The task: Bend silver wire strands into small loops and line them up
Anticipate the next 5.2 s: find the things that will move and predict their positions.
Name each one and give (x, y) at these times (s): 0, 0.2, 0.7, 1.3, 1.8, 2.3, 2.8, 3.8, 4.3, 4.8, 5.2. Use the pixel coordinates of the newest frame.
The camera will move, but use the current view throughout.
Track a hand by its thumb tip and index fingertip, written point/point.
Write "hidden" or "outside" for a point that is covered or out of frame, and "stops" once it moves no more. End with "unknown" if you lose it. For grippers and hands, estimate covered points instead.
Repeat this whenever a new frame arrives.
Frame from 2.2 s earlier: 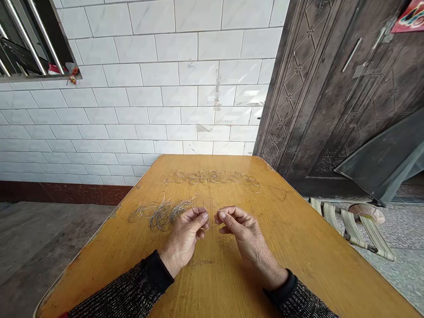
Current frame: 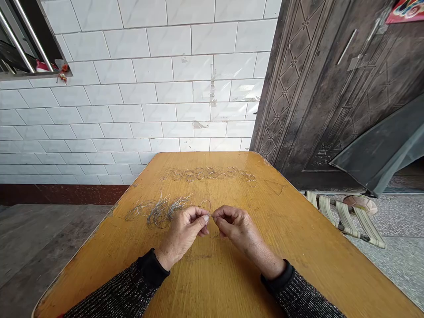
thin silver wire strand: (210, 212) (210, 213) (203, 218) (208, 217) (217, 251) (223, 253) (211, 218) (207, 217) stops
left hand: (212, 217)/(211, 218) (211, 218)/(211, 221) (204, 212)/(203, 214) (207, 218)/(204, 221) (220, 244)/(215, 248) (223, 244)/(219, 249) (214, 222)/(213, 226) (203, 210)/(202, 215) (204, 210)/(202, 215) (204, 211)/(203, 216) (206, 212)/(204, 217)
right hand: (216, 220)/(214, 225) (216, 221)/(211, 225) (207, 222)/(208, 216) (213, 221)/(213, 222) (211, 223)/(214, 232) (207, 219)/(214, 224) (211, 217)/(212, 223) (212, 215)/(218, 225) (214, 212)/(219, 229) (212, 214)/(218, 230) (216, 215)/(219, 228)

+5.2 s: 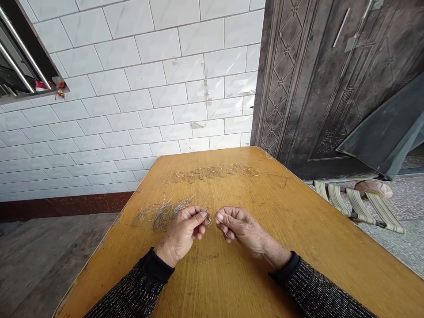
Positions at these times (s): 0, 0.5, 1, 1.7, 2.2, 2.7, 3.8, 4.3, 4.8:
left hand: (209, 213)/(207, 218) (208, 211)/(206, 210) (211, 215)/(206, 213) (209, 214)/(204, 214) (205, 209)/(205, 209) (217, 220)/(218, 220) (213, 218)/(212, 220) (215, 222)/(211, 227) (210, 216)/(208, 217)
right hand: (218, 215)/(223, 228) (217, 212)/(223, 225) (218, 213)/(220, 226) (216, 216)/(221, 229) (218, 207)/(214, 230) (220, 204)/(219, 227) (213, 215)/(222, 225) (214, 219)/(223, 227) (216, 213)/(222, 221)

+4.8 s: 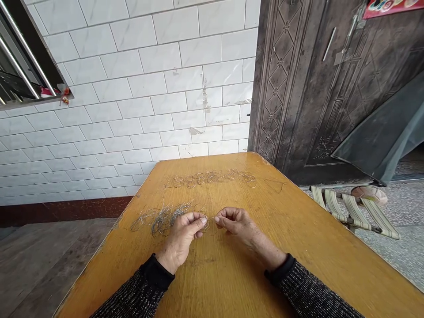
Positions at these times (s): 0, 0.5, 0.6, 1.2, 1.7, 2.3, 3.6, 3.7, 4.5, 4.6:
left hand: (207, 220)/(206, 221) (208, 223)/(208, 216) (208, 223)/(207, 216) (207, 223)/(207, 215) (206, 221)/(205, 213) (208, 223)/(207, 215) (212, 227)/(212, 230) (212, 226)/(212, 229) (205, 220)/(208, 214) (201, 213)/(206, 213)
right hand: (213, 217)/(219, 225) (214, 218)/(219, 226) (213, 218)/(219, 227) (213, 216)/(219, 227) (215, 215)/(220, 227) (213, 216)/(219, 227) (208, 226)/(217, 238) (208, 225)/(217, 237) (213, 217)/(216, 225) (213, 217)/(215, 224)

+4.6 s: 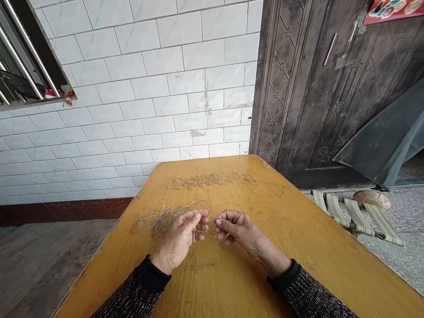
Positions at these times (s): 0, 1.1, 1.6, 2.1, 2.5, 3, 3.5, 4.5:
left hand: (202, 216)/(208, 215) (207, 223)/(209, 229) (209, 228)/(211, 234) (211, 228)/(213, 234) (212, 226)/(213, 229) (211, 228)/(209, 233) (211, 236)/(210, 243) (206, 226)/(204, 228)
right hand: (215, 220)/(217, 227) (212, 224)/(214, 233) (209, 229)/(215, 239) (210, 228)/(219, 239) (210, 228)/(219, 240) (209, 228)/(216, 240) (213, 239)/(219, 254) (214, 218)/(217, 233)

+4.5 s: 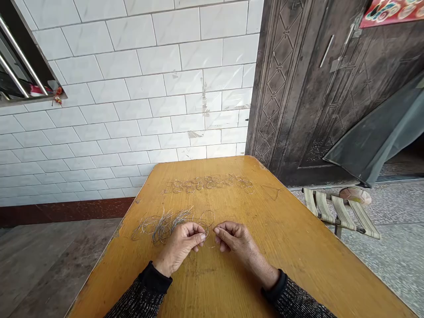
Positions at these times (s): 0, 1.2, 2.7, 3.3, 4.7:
thin silver wire strand: (209, 235) (167, 191) stops
thin silver wire strand: (200, 223) (200, 223) (205, 235) (208, 227) (208, 232)
left hand: (208, 235)/(205, 236) (165, 186)/(164, 186) (190, 218)/(192, 218) (191, 219)/(194, 220) (209, 233)/(206, 229)
right hand: (215, 227)/(218, 241) (213, 236)/(219, 254) (210, 242)/(213, 247) (209, 235)/(211, 240) (212, 249)/(209, 252)

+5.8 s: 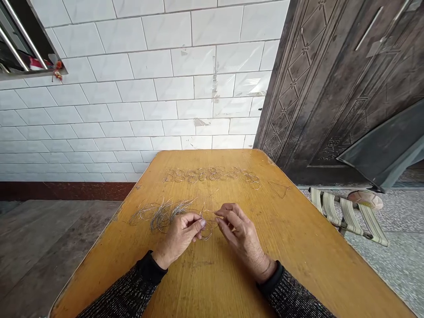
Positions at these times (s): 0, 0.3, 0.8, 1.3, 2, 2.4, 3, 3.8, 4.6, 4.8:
left hand: (206, 220)/(205, 229) (207, 228)/(205, 239) (211, 228)/(211, 237) (207, 220)/(207, 229) (207, 220)/(209, 224) (207, 220)/(210, 219) (206, 219)/(208, 225) (206, 219)/(205, 230) stops
right hand: (219, 220)/(213, 218) (209, 228)/(209, 227) (216, 221)/(211, 224) (214, 220)/(212, 222) (218, 221)/(220, 225) (219, 225)/(214, 226) (214, 224)/(211, 226) (212, 223)/(214, 232) (213, 220)/(211, 225) (218, 218)/(211, 212)

